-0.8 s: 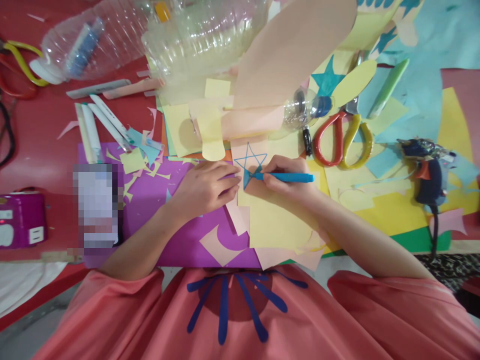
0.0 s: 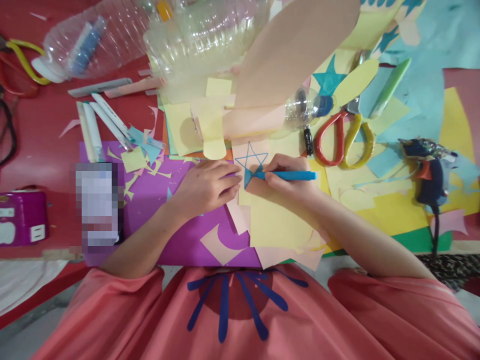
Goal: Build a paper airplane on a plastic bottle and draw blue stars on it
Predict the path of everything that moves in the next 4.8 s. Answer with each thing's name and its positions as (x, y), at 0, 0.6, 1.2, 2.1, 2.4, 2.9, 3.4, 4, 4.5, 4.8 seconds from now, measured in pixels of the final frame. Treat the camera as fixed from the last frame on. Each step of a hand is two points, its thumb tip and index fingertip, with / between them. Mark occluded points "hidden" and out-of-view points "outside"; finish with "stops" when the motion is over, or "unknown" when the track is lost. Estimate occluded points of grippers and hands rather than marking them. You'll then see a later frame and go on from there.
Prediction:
blue marker pen: (285, 175) (286, 175) (298, 163) (280, 168) (282, 169) (282, 164) (280, 170) (285, 163) (282, 163) (282, 168)
right hand: (265, 176)/(273, 181) (266, 176)/(273, 181) (271, 161)/(277, 167) (260, 168)/(258, 168) (260, 168)/(261, 170) (260, 162)/(264, 165) (261, 169)/(261, 173) (265, 160)/(267, 163) (266, 162)/(266, 164) (262, 167)/(263, 172)

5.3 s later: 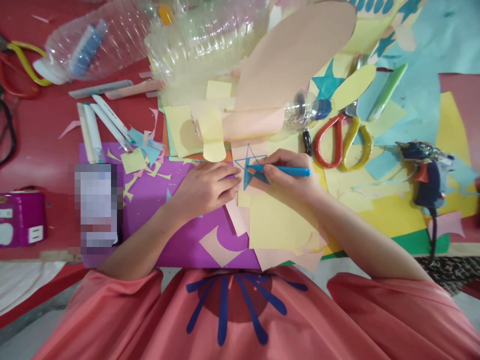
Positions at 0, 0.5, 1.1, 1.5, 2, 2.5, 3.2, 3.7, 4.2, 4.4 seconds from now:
blue marker pen: (281, 170) (282, 166) (285, 166) (283, 168) (289, 166) (285, 167) (288, 164) (284, 170) (291, 163) (289, 163)
right hand: (262, 168)/(262, 170) (266, 165)/(264, 168) (269, 162)/(270, 168) (267, 165)/(266, 170) (270, 163)/(272, 171) (269, 166)/(268, 171) (272, 160)/(273, 166) (268, 168)/(269, 175) (276, 160)/(277, 168) (274, 159)/(274, 166)

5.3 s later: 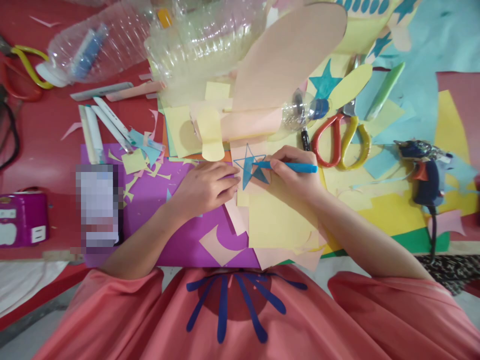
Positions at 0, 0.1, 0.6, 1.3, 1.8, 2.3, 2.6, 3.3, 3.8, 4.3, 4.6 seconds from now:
right hand: (271, 162)/(273, 172) (269, 164)/(272, 173) (273, 159)/(275, 167) (271, 167)/(273, 177) (275, 162)/(276, 170) (270, 169)/(271, 176) (269, 160)/(265, 160) (265, 170)/(268, 174) (266, 168)/(272, 173) stops

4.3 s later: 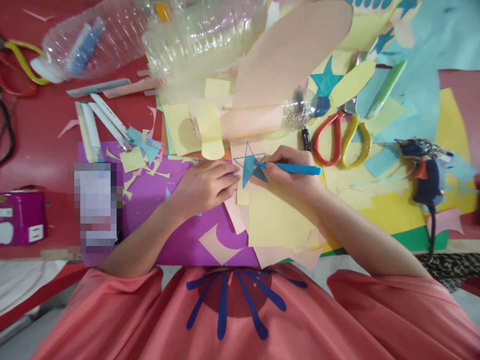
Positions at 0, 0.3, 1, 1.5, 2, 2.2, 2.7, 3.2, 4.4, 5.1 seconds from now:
blue marker pen: (289, 168) (295, 168) (292, 167) (291, 167) (285, 174) (296, 163) (284, 149) stops
right hand: (267, 167)/(271, 171) (268, 168)/(274, 173) (270, 163)/(275, 171) (270, 164)/(276, 172) (260, 172)/(269, 178) (266, 161)/(272, 166) (266, 146)/(267, 147) (265, 145)/(266, 147) (262, 150)/(265, 157) (263, 149)/(267, 155)

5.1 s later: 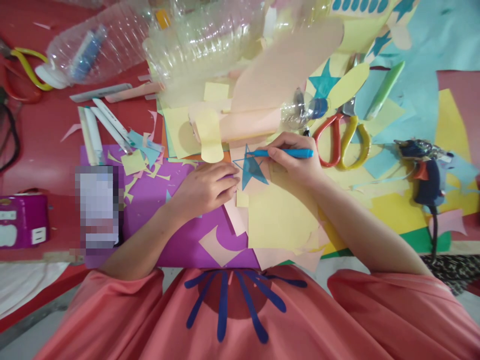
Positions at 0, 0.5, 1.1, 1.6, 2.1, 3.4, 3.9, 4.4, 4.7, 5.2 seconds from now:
blue marker pen: (281, 153) (279, 152) (281, 150) (283, 153) (283, 155) (286, 153) (286, 153) (297, 153) (289, 152) (284, 155)
right hand: (262, 151)/(266, 157) (263, 149)/(267, 155) (264, 146)/(269, 155) (266, 149)/(271, 159) (267, 151)/(271, 160) (273, 151)/(276, 159) (271, 150)/(273, 159) (273, 148)/(270, 156) (262, 152)/(267, 157) (257, 155)/(261, 160)

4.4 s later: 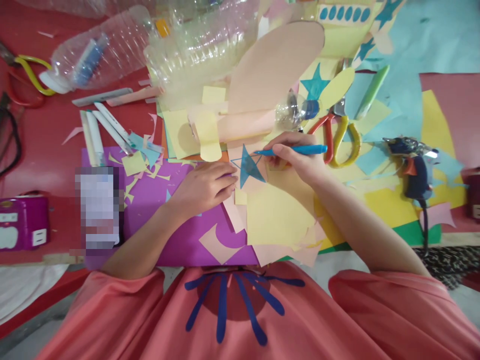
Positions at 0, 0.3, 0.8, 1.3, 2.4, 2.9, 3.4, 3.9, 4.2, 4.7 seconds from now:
blue marker pen: (291, 151) (284, 150) (279, 154) (288, 151) (286, 152) (283, 151) (285, 151) (287, 150) (285, 151) (288, 149)
right hand: (268, 147)/(266, 154) (258, 151)/(264, 156) (253, 154)/(258, 159) (257, 151)/(262, 153) (257, 155)/(268, 161) (254, 152)/(264, 157) (256, 152)/(267, 160) (257, 151)/(267, 157) stops

